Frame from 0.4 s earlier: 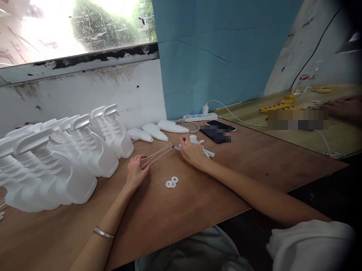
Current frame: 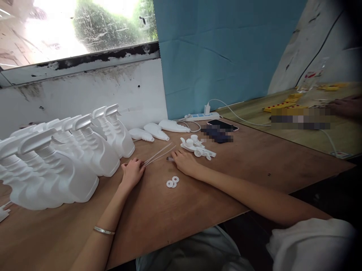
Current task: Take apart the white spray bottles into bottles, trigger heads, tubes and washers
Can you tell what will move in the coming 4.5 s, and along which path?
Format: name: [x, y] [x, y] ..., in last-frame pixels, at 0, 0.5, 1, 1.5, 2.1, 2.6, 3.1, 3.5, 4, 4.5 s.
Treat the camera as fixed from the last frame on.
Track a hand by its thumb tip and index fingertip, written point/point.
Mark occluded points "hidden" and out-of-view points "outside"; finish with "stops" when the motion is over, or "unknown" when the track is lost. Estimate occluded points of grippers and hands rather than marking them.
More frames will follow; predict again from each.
small screwdriver: [170, 159] [174, 154] [173, 154] [172, 154] [169, 158] [166, 161] [167, 164] [175, 169] stops
bunch of thin white tubes: [158, 155] [156, 163] [157, 163] [159, 161] [158, 164] [155, 164] [147, 169] stops
white plastic bottle: [122, 140] [122, 140] [122, 140] [122, 140] [122, 140] [122, 140] [122, 140] [124, 140] [163, 137] [158, 151]
white trigger head: [111, 111] [111, 111] [111, 111] [111, 111] [111, 111] [111, 111] [111, 111] [111, 110] [104, 121] [106, 150]
left hand: [145, 166]/[145, 164] [137, 173]/[139, 174] [140, 173]/[144, 164] [147, 169]/[150, 169] [146, 170]/[149, 170] [146, 169]/[148, 169] [124, 131]/[119, 119] [119, 115]/[113, 108] [118, 127]/[101, 119] [116, 151]/[114, 147]
right hand: [177, 159]/[174, 158] [181, 157]/[175, 150] [181, 156]/[173, 150] [179, 155]/[171, 151] [177, 159]/[168, 155] [168, 163]/[164, 156] [165, 168]/[162, 155] [169, 173]/[161, 161] [173, 151]/[171, 138] [170, 156]/[167, 148]

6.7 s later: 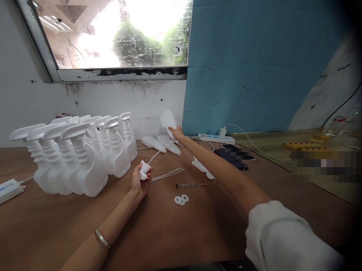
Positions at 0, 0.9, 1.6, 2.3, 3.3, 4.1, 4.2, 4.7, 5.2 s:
white plastic bottle: [169, 123] [169, 142] stops
white trigger head: [145, 170] [142, 171] [156, 170] [157, 173] [156, 171] [159, 177] [160, 178] [160, 177] [161, 175]
thin white dip tube: [159, 152] [163, 159] [206, 184] [202, 181] [208, 182] [208, 183] [209, 184] [212, 189] [212, 186]
left hand: [143, 164]/[146, 166] [149, 166]/[146, 167] [166, 177]/[162, 170] [169, 184]/[162, 174] [169, 175]/[160, 169] [168, 176]/[167, 174] [170, 177]/[168, 174] [171, 178]/[168, 175] [173, 181]/[163, 173]
right hand: [168, 127]/[170, 127] [159, 140]/[162, 135] [167, 180]/[170, 182] [171, 182]/[166, 181] [177, 177]/[165, 172] [171, 181]/[168, 181] [172, 181]/[169, 183] [171, 182]/[169, 183] [174, 179]/[174, 183]

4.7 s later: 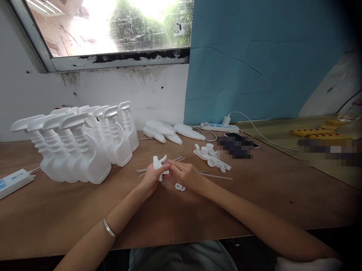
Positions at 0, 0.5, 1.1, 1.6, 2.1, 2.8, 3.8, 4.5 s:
white trigger head: [160, 165] [160, 163] [155, 161] [147, 161] [144, 160] [146, 161] [150, 162] [153, 164]
thin white dip tube: [212, 175] [212, 173] [223, 182] [199, 164] [170, 154] [168, 155] [169, 162] hidden
left hand: [171, 165]/[168, 163] [173, 168]/[163, 161] [168, 167]/[157, 161] [148, 155]/[149, 157] [143, 155]/[145, 154] [146, 156]/[148, 155] [151, 158]/[151, 157] [155, 159]/[156, 159]
right hand: [171, 169]/[169, 170] [174, 166]/[174, 171] [174, 162]/[177, 166] [166, 178]/[167, 179] [188, 168]/[182, 168] [186, 151]/[183, 151] [168, 179]/[164, 176] [180, 171]/[178, 168]

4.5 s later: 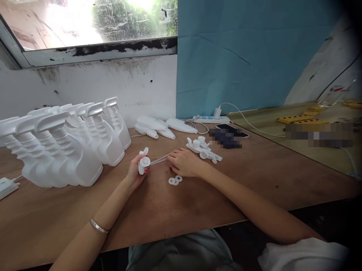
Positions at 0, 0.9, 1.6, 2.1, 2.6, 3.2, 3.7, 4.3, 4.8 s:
small screwdriver: hidden [153, 171] [159, 174] [160, 174] [166, 160] [169, 156] stops
white trigger head: [144, 162] [143, 161] [151, 167] [150, 164] [152, 165] [150, 165] [154, 170] [155, 171] [153, 168]
left hand: [146, 156]/[147, 156] [145, 155]/[150, 156] [155, 161]/[154, 166] [151, 157]/[150, 166] [152, 158]/[151, 166] [151, 159]/[153, 165] [156, 164]/[155, 169] [159, 167]/[156, 170] [157, 163]/[153, 167]
right hand: [172, 166]/[171, 163] [163, 191]/[162, 196] [162, 179]/[161, 182] [161, 176]/[162, 182] [167, 162]/[171, 159] [170, 153]/[176, 151] [170, 158]/[172, 152] [169, 157]/[171, 150] [170, 151]/[174, 148]

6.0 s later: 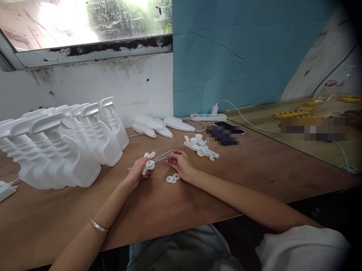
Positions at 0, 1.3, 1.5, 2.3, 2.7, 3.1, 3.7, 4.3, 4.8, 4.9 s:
small screwdriver: [164, 158] [169, 163] [170, 165] [168, 166] [166, 167] [171, 161] hidden hidden hidden hidden
white trigger head: [149, 163] [151, 165] [151, 164] [151, 165] [151, 165] [152, 165] [153, 167] [166, 146] [208, 134] [207, 135]
white ring washer: [150, 165] [164, 170] [167, 175] [163, 181] stops
left hand: [153, 157]/[150, 162] [155, 159]/[153, 162] [155, 159]/[152, 161] [155, 158]/[154, 162] [155, 158]/[153, 163] [154, 158]/[155, 162] [154, 160]/[156, 165] [154, 160]/[158, 162] [157, 162]/[160, 164] [157, 163]/[160, 164]
right hand: [171, 155]/[176, 152] [173, 156]/[173, 151] [172, 156]/[170, 149] [169, 156]/[167, 150] [166, 162]/[161, 156] [175, 152]/[175, 144] [164, 166]/[155, 160] [179, 145]/[175, 144] [213, 134]/[215, 133] [212, 137]/[213, 135]

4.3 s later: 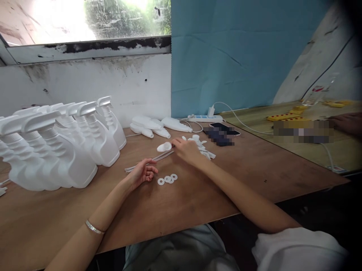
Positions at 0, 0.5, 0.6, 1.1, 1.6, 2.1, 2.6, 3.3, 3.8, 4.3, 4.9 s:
white trigger head: [165, 147] [205, 135] [204, 136] [199, 139] stops
left hand: [152, 160]/[156, 163] [155, 162]/[157, 164] [155, 163]/[157, 164] [156, 165]/[158, 165] [156, 165]/[156, 164] [129, 152]/[130, 149] [119, 151]/[109, 142] [116, 151]/[98, 142] [116, 151]/[97, 144] [115, 149]/[98, 146] [119, 149]/[105, 148]
right hand: [176, 145]/[173, 144] [210, 135]/[211, 135] [209, 138]/[210, 136] [204, 136]/[207, 138] [198, 124]/[201, 126] [165, 157]/[167, 157] [164, 159]/[166, 158] [164, 160]/[166, 158] [165, 159]/[167, 158] [168, 159]/[168, 158] [174, 154]/[172, 154]

